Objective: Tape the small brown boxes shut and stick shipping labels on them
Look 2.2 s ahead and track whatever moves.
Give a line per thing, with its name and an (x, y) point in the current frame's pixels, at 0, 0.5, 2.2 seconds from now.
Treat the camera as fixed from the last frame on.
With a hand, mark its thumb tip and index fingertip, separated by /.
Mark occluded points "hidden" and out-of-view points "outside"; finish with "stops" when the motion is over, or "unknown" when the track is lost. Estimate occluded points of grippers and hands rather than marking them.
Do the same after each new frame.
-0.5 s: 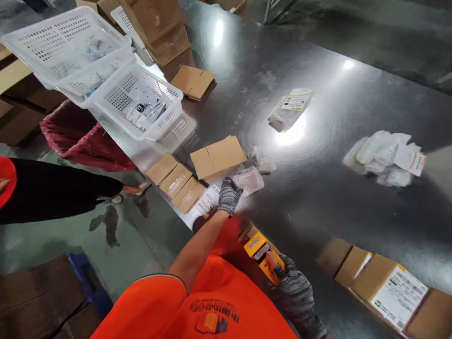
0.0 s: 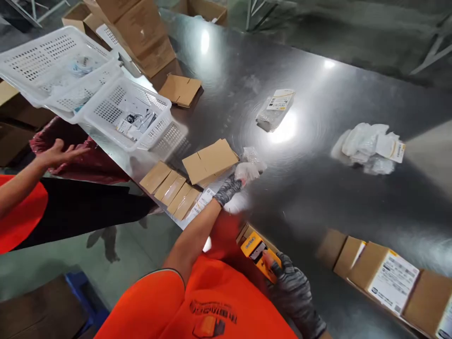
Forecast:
bubble-wrapped packet: (246, 172) (253, 170) (260, 186)
left hand: (243, 177)/(245, 174) (243, 172)/(256, 185) (241, 180)/(261, 201)
right hand: (273, 269)/(261, 255) (265, 265)/(258, 251) (260, 261)/(258, 249)

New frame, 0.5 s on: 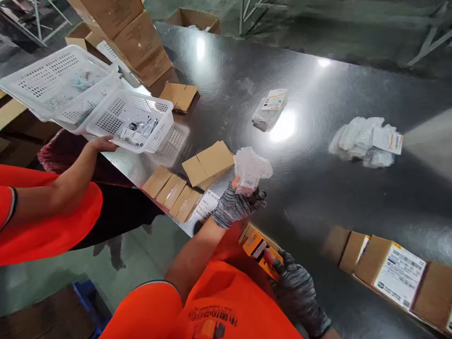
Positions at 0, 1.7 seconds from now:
bubble-wrapped packet: (251, 169) (258, 184)
left hand: (241, 172)/(255, 184) (240, 179)/(261, 200)

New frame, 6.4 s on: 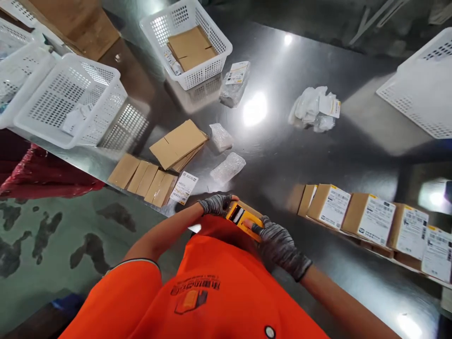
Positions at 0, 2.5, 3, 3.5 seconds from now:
orange tape dispenser: (246, 221) (246, 299) (299, 291) outside
small brown cardboard box: (244, 209) (253, 258) (254, 241) (248, 259)
left hand: (229, 221)/(238, 204) (256, 257)/(255, 252) (235, 221)/(267, 220) (193, 264)/(235, 223)
right hand: (255, 233)/(248, 224) (249, 285)/(248, 291) (304, 266)/(307, 235) (281, 265)/(254, 240)

